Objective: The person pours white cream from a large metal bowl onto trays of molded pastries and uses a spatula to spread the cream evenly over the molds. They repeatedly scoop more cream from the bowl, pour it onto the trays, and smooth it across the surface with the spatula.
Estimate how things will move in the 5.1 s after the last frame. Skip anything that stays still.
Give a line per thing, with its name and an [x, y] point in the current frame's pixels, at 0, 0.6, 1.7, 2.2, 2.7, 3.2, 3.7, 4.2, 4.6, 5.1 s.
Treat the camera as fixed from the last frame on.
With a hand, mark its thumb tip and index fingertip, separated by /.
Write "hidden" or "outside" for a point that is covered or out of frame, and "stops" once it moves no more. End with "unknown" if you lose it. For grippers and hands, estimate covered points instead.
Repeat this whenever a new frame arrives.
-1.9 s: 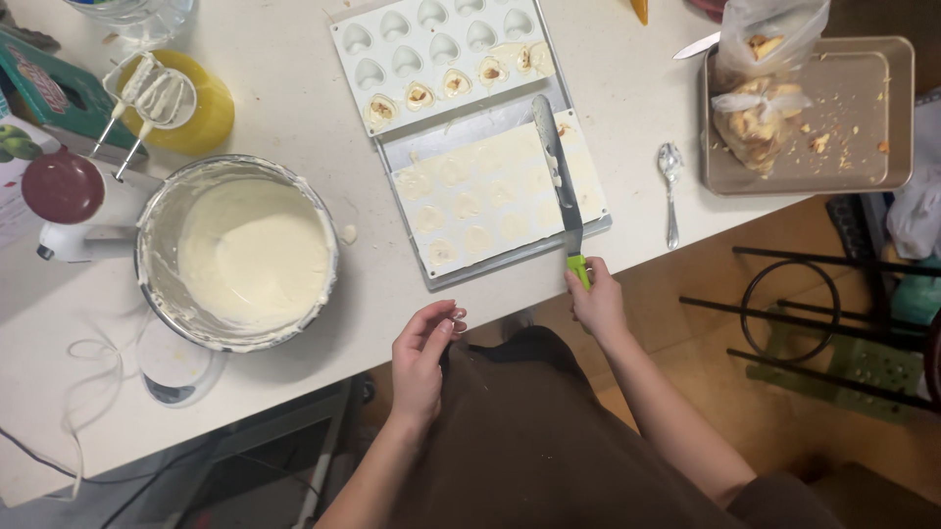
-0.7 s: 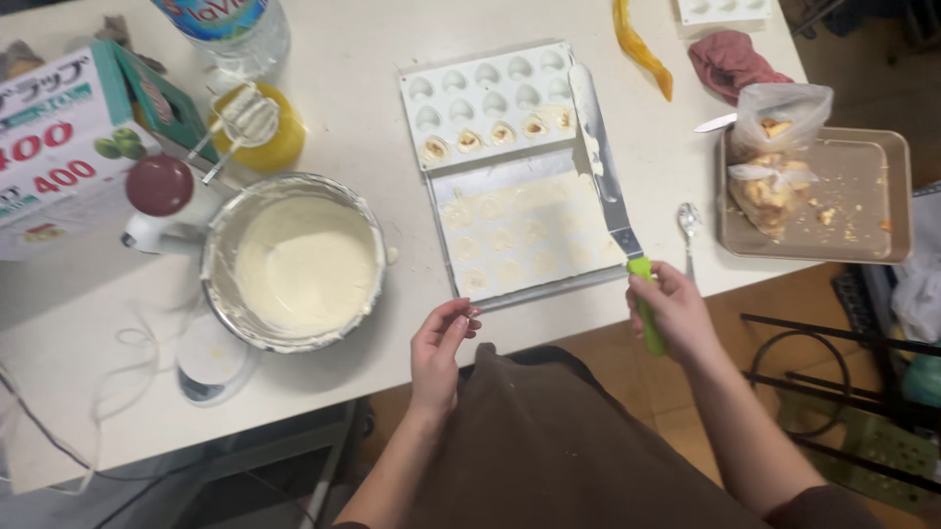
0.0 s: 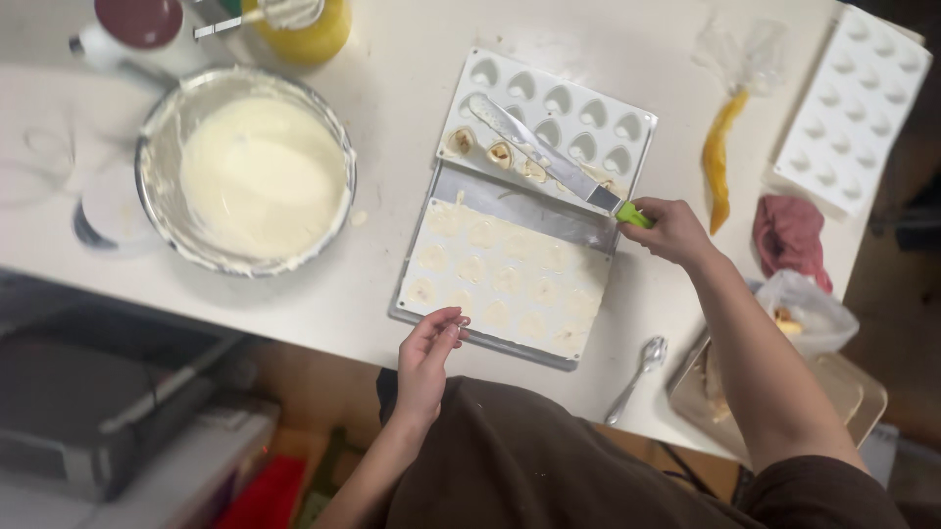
offset spatula with green handle: [573, 176] [562, 185] [641, 277] [598, 280] [593, 337] [535, 324] [540, 335] [559, 341] [498, 310] [413, 302]
left hand: [452, 328]/[459, 312] [478, 333]/[481, 317] [474, 323]/[483, 306] [484, 353]/[501, 317] [418, 314]/[432, 281] [393, 326]/[410, 293] [387, 334]/[404, 302] [377, 335]/[394, 301] [366, 335]/[381, 301] [340, 347]/[351, 313]
right hand: [622, 228]/[624, 217] [615, 217]/[619, 206] [660, 346]/[639, 356] [596, 350]/[572, 356] [566, 392]/[559, 399] [518, 389]/[515, 396] [512, 399]/[505, 404] [533, 394]/[524, 400] [485, 373]/[481, 380] [420, 365]/[415, 373]

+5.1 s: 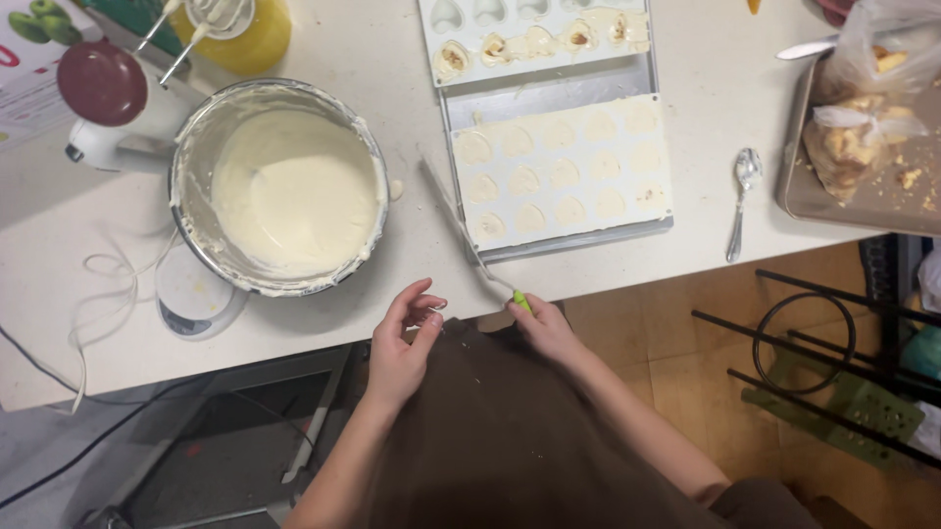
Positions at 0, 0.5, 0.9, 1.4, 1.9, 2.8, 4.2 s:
offset spatula with green handle: [475, 253] [568, 227] [633, 126] [582, 72] [578, 82] [698, 111] [696, 188]
left hand: [437, 316]/[430, 282] [467, 295]/[462, 259] [522, 248]/[515, 212] [558, 233]/[536, 210] [576, 223]/[554, 199] [428, 222]/[409, 215] [431, 184]/[437, 179]
right hand: [511, 305]/[510, 315] [600, 286]/[577, 305] [694, 188]/[666, 206] [665, 65]/[661, 65] [655, 80]/[646, 64] [751, 159]/[744, 166] [727, 263]/[714, 267]

